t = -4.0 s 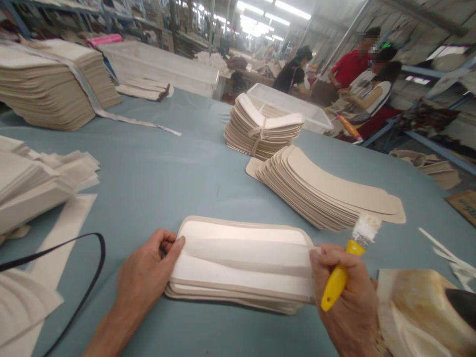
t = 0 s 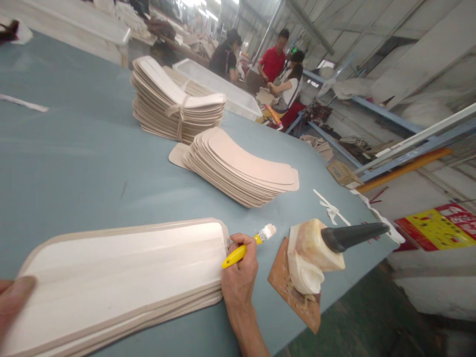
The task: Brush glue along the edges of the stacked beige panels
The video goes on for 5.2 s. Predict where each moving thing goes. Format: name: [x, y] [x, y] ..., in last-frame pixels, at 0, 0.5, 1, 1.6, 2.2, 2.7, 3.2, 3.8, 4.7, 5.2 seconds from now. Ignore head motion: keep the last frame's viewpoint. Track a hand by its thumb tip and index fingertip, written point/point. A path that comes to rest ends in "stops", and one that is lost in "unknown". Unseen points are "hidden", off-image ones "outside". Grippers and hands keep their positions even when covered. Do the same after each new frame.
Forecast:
yellow-handled glue brush: [249, 247] [253, 249] [244, 255] [245, 258] [242, 254] [238, 251] [231, 255] [232, 255] [235, 256] [238, 251]
beige panel with white lining: [126, 281] [142, 276] [131, 286] [125, 303] [135, 297] stops
right hand: [235, 243]/[233, 240] [227, 244]/[234, 241] [221, 251]/[230, 248] [225, 255]/[230, 252] [227, 256]/[229, 252] [225, 256]/[224, 245] [225, 270]/[215, 257] [222, 268]/[214, 262] [227, 267]/[217, 254] [224, 263]/[224, 247]

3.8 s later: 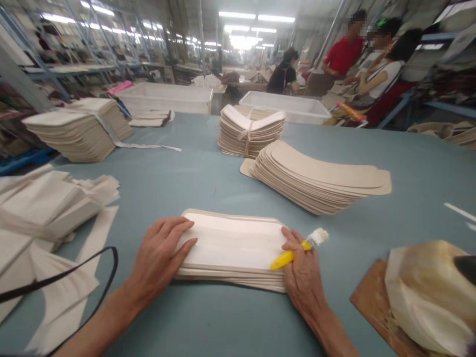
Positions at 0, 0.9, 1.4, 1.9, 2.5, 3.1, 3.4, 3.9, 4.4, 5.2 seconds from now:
yellow-handled glue brush: [299, 250] [302, 251] [305, 248] [298, 249] [298, 250] [299, 249] [298, 250] [299, 250] [299, 250] [315, 247]
right hand: [289, 260]/[281, 251] [293, 260]/[284, 244] [291, 256]/[290, 241] [289, 260]/[282, 242] [290, 261]/[282, 244] [291, 260]/[284, 242] [292, 260]/[285, 243] [290, 258]/[285, 242] [288, 256]/[284, 239] [296, 244]/[301, 240]

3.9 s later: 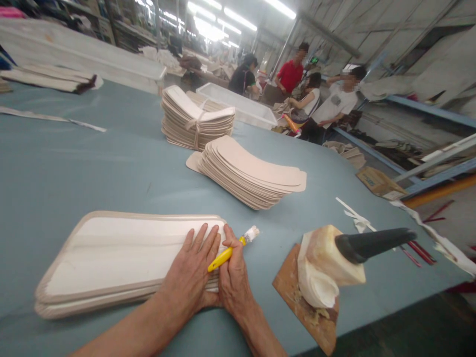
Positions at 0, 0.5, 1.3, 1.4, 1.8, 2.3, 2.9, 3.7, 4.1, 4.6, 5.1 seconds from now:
yellow-handled glue brush: [233, 249] [233, 249] [247, 244] [245, 241] [241, 237] [244, 236] [243, 235] [241, 237] stops
left hand: [228, 298]/[222, 238] [228, 294]/[227, 238] [225, 304]/[221, 233] [225, 304]/[221, 233] [228, 309]/[221, 233] [231, 310]/[221, 237] [53, 280]/[56, 248] [92, 295]/[96, 238] [93, 293]/[96, 237] [76, 288]/[83, 245] [75, 287]/[72, 255]
right hand: [224, 259]/[220, 242] [223, 256]/[220, 240] [231, 243]/[236, 238] [227, 240]/[234, 235] [222, 237]/[231, 231] [224, 241]/[230, 233] [221, 241]/[227, 232] [220, 244]/[227, 239] stops

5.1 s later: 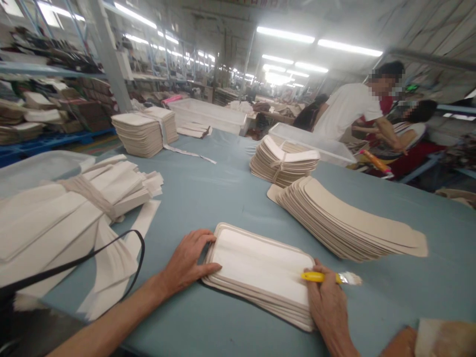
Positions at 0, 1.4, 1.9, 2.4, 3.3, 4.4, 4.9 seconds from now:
yellow-handled glue brush: [331, 279] [331, 279] [336, 281] [344, 288] [350, 293] [249, 263] [249, 265]
beige panel with white lining: [260, 265] [260, 265] [260, 265] [260, 265] [260, 265] [271, 266] [267, 264]
left hand: [219, 264]/[216, 242] [216, 254]/[222, 244] [212, 257]/[223, 243] [238, 255]/[244, 246] [253, 313]/[241, 305] [216, 268]/[215, 266] [218, 265]/[212, 269]
right hand: [308, 274]/[311, 271] [310, 273]/[312, 272] [310, 273]/[312, 272] [332, 281]/[328, 275] [329, 281]/[328, 278] [232, 263]/[236, 262] [226, 264]/[232, 263]

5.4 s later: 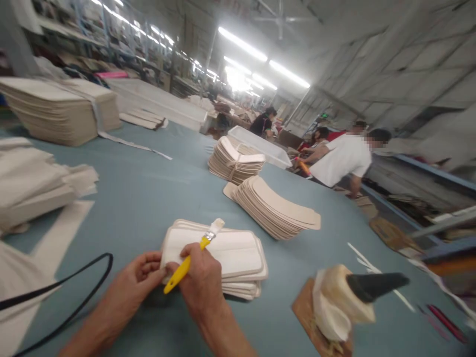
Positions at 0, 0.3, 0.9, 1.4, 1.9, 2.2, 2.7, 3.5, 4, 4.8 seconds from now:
yellow-handled glue brush: [194, 256] [198, 263] [197, 254] [195, 261] [190, 261] [193, 261] [196, 262] [277, 268] [279, 268] [282, 272]
beige panel with white lining: [214, 252] [215, 255] [215, 265] [216, 264] [215, 266] [215, 265] [217, 265] [218, 266] [225, 266] [218, 265]
left hand: [176, 266]/[168, 262] [173, 274]/[173, 269] [172, 279]/[174, 279] [170, 279]/[170, 279] [172, 277]/[172, 280] [170, 276]/[171, 278] [161, 268]/[163, 272] [178, 258]/[174, 269] [200, 252]/[190, 262] [288, 234]/[271, 243]
right hand: [173, 262]/[181, 256] [180, 270]/[183, 268] [179, 269]/[184, 266] [180, 269]/[179, 269] [182, 271]/[175, 273] [183, 274]/[176, 275] [182, 274]/[179, 276] [254, 262]/[259, 263] [264, 260]/[265, 263] [271, 270]/[270, 266]

